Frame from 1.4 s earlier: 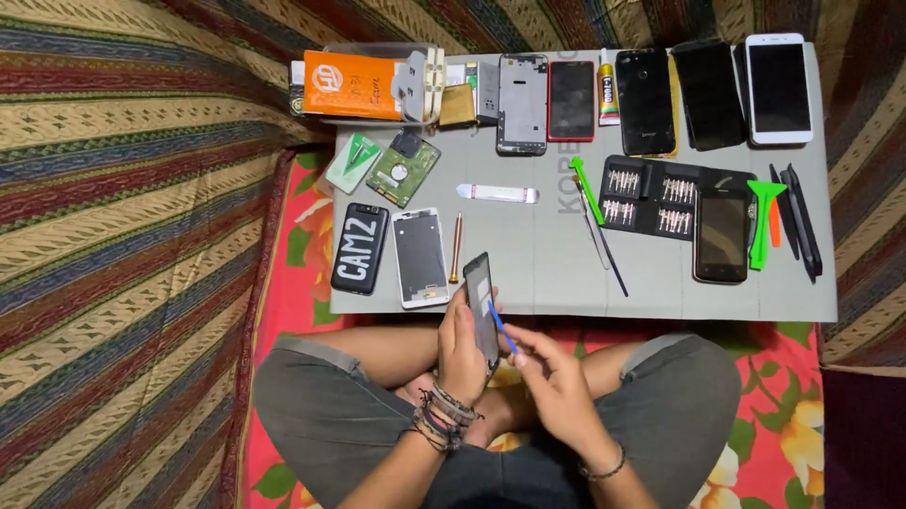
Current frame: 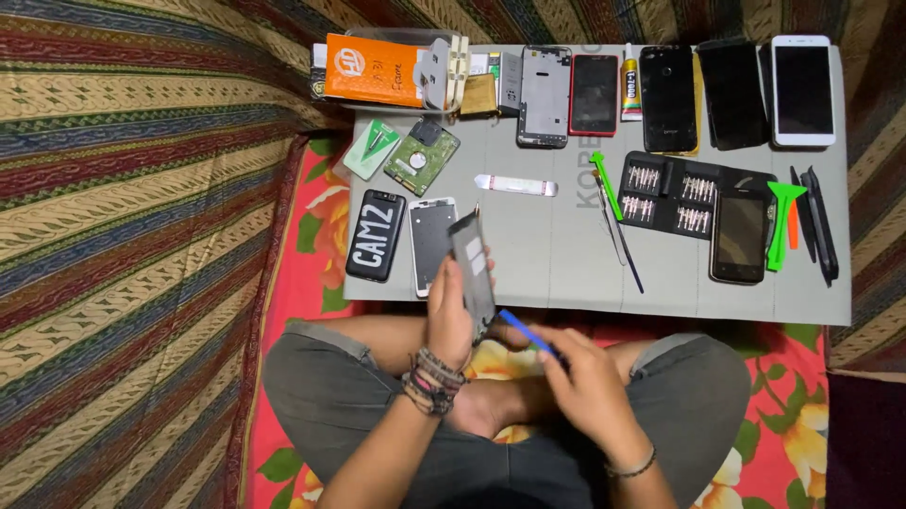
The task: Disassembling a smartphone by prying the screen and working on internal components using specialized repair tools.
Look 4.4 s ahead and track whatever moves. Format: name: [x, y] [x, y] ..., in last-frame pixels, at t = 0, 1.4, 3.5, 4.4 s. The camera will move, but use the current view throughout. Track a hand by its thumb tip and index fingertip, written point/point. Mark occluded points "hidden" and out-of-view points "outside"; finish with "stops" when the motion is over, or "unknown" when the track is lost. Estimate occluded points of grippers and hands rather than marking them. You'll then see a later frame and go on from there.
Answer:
grey phone screen frame: [473, 271] [560, 239] [560, 239] [550, 233]
blue plastic spudger: [532, 338] [611, 301] [655, 294] [590, 247]
right hand: [545, 359]/[529, 328] [588, 317]/[593, 297] [665, 277]/[613, 289] [580, 231]/[576, 216]

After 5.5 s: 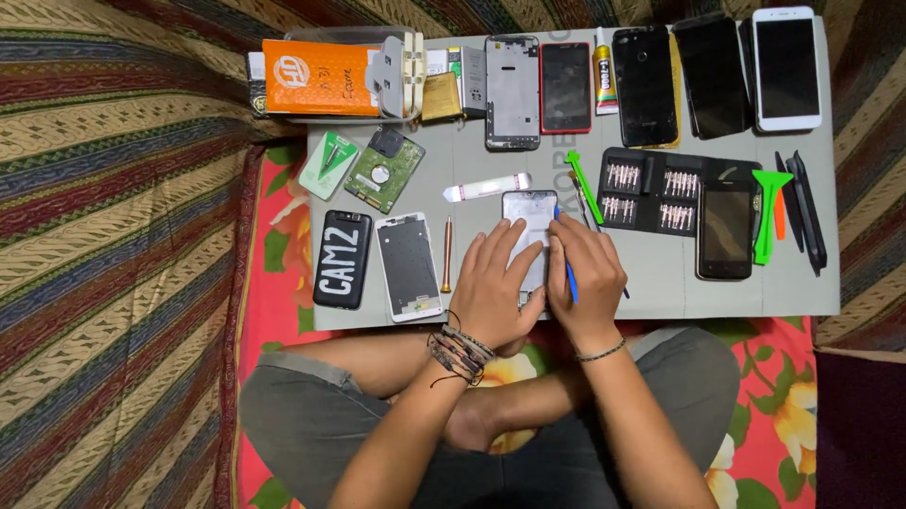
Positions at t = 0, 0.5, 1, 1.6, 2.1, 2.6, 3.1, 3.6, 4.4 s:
blue plastic spudger: [566, 257] [567, 259] [560, 255] [562, 266] [566, 270] [570, 287] [566, 294] [566, 291] [563, 287]
left hand: [541, 286]/[540, 241] [539, 286]/[538, 240] [537, 287]/[541, 239] [537, 287]/[540, 238] [540, 285]/[541, 239] [541, 284]/[541, 240] [542, 283]/[541, 241] [540, 301]/[542, 240] [545, 304]/[542, 240]
right hand: [555, 234]/[548, 223] [555, 237]/[548, 229] [555, 235]/[544, 232] [550, 236]/[543, 225] [553, 242]/[545, 232] [556, 259]/[546, 247] [553, 264]/[545, 253] [553, 259]/[545, 246] [552, 257]/[547, 238]

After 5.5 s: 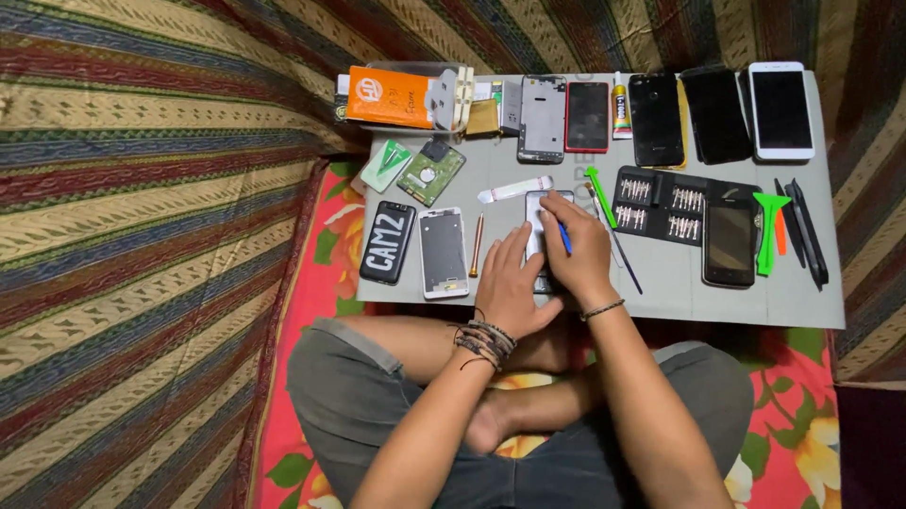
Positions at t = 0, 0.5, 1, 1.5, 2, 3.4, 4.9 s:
grey phone screen frame: [546, 240] [541, 237] [541, 223] [541, 224] [411, 180] [482, 202] [502, 201]
blue plastic spudger: [562, 230] [549, 241] [572, 262] [595, 281] [561, 289] [518, 264] [549, 252]
left hand: [554, 301]/[542, 258] [546, 293]/[535, 248] [526, 274]/[531, 232] [507, 272]/[525, 208] [416, 236]/[373, 187] [498, 250]/[452, 215] [497, 281]/[492, 250]
right hand: [544, 216]/[539, 202] [533, 231]/[528, 209] [559, 248]/[545, 227] [592, 270]/[573, 258] [554, 277]/[545, 270] [499, 258]/[500, 243] [536, 250]/[542, 229]

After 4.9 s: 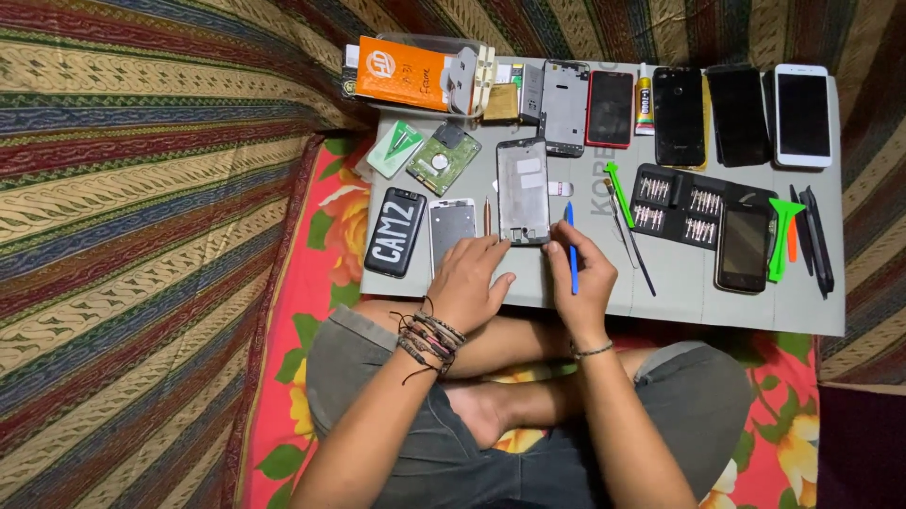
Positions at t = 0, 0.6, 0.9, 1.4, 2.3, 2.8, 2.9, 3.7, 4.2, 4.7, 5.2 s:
blue plastic spudger: [572, 249] [568, 245] [548, 231] stops
phone with green and white printed back: [743, 249] [743, 249] [743, 249] [743, 249] [742, 242] [656, 244] [590, 254] [657, 186] [723, 118] [724, 118] [732, 113]
left hand: [511, 276]/[506, 242] [513, 275]/[506, 240] [515, 281]/[509, 247] [546, 316]/[548, 281] [538, 307]/[544, 284] [537, 294]/[543, 268] [532, 286]/[541, 259] [521, 277]/[527, 274] [535, 295]/[535, 289] [540, 295]/[538, 291] [489, 255]/[488, 243]
right hand: [554, 245]/[561, 223] [562, 245]/[553, 217] [558, 238]/[541, 219] [679, 255]/[691, 242] [774, 275]/[761, 267] [708, 274]/[687, 271] [640, 280]/[623, 278] [686, 231]/[684, 206] [698, 150]/[721, 116] [689, 158]/[709, 122] [671, 161]/[693, 124]

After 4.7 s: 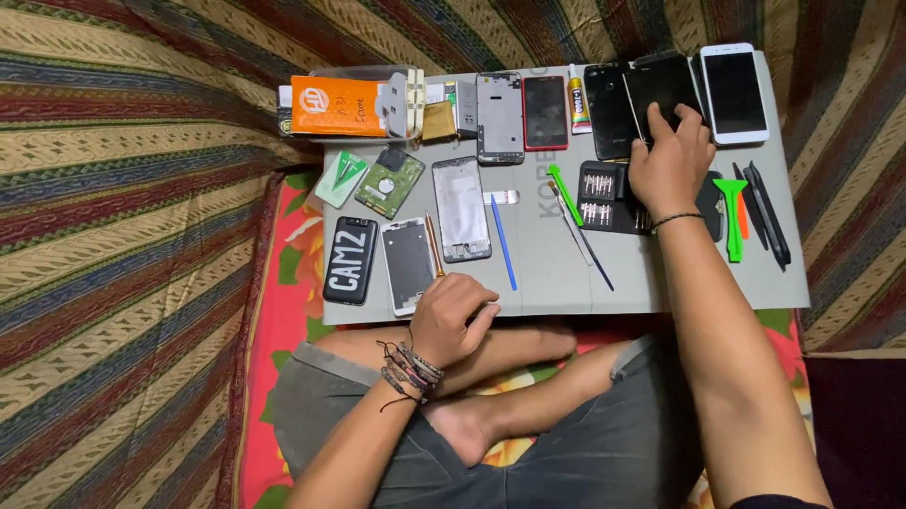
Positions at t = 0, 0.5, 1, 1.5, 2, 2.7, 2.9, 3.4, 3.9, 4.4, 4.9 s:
hard drive with green circuit board: [389, 182] [389, 182] [389, 182] [389, 182] [390, 176] [389, 174] [385, 173] [414, 188] [396, 294] [403, 305] [389, 294]
left hand: [497, 304]/[496, 299] [440, 271]/[437, 260] [357, 262]/[312, 233] [374, 272]/[331, 237] [381, 263]/[335, 237] [383, 262]/[341, 239] [383, 262]/[341, 240] [365, 258]/[319, 235] [376, 284]/[387, 258] [321, 276]/[418, 237] [318, 264]/[405, 237]
right hand: [637, 145]/[651, 108] [614, 153]/[628, 114] [406, 328]/[391, 301] [413, 307]/[404, 291] [392, 206]/[413, 142] [393, 211]/[404, 133] [392, 203]/[394, 136] [442, 194]/[447, 176] [443, 319]/[433, 313] [453, 338]/[434, 352] [610, 262]/[619, 252]

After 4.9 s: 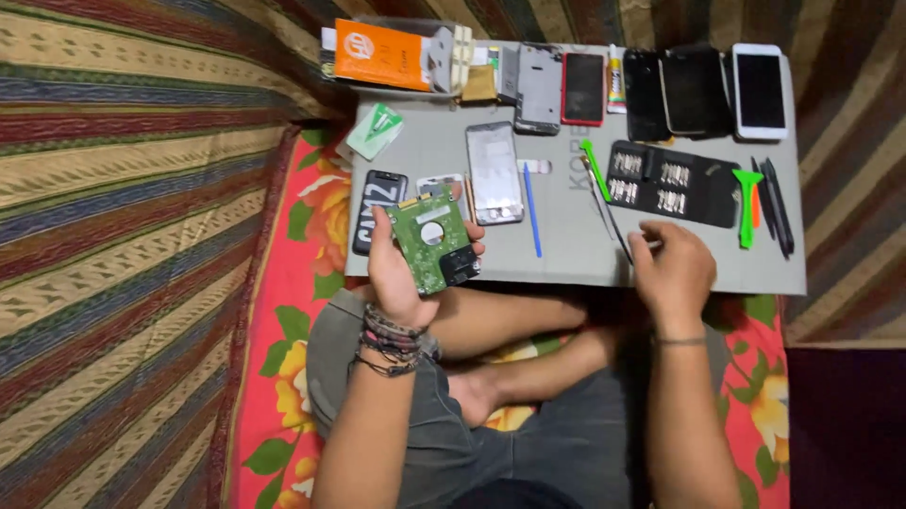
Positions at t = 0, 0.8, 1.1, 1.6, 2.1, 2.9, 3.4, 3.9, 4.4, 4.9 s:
grey phone screen frame: [494, 173] [494, 173] [494, 173] [494, 173] [494, 173] [481, 156] stops
hard drive with green circuit board: [435, 243] [453, 239] [453, 235] [456, 237] [500, 245] [508, 243] stops
thin dark-handled brush: [610, 216] [609, 215] [611, 216] [637, 216] [569, 258] [590, 273] [592, 286] [564, 262] [578, 251] [560, 237]
left hand: [370, 206]/[452, 191] [409, 212]/[465, 203] [415, 212]/[461, 199] [430, 222]/[466, 207] [494, 257]/[488, 228] [498, 250]/[484, 206] [515, 263]/[493, 213] [521, 259]/[493, 219] [525, 275]/[499, 227] [527, 275]/[497, 226]
right hand: [635, 240]/[645, 231] [625, 244]/[626, 228] [627, 242]/[627, 230] [651, 249]/[660, 230] [581, 313]/[585, 301] [586, 318]/[579, 301] [578, 326]/[577, 301] [567, 267]/[557, 262] [562, 234]/[550, 233] [537, 217]/[528, 222]

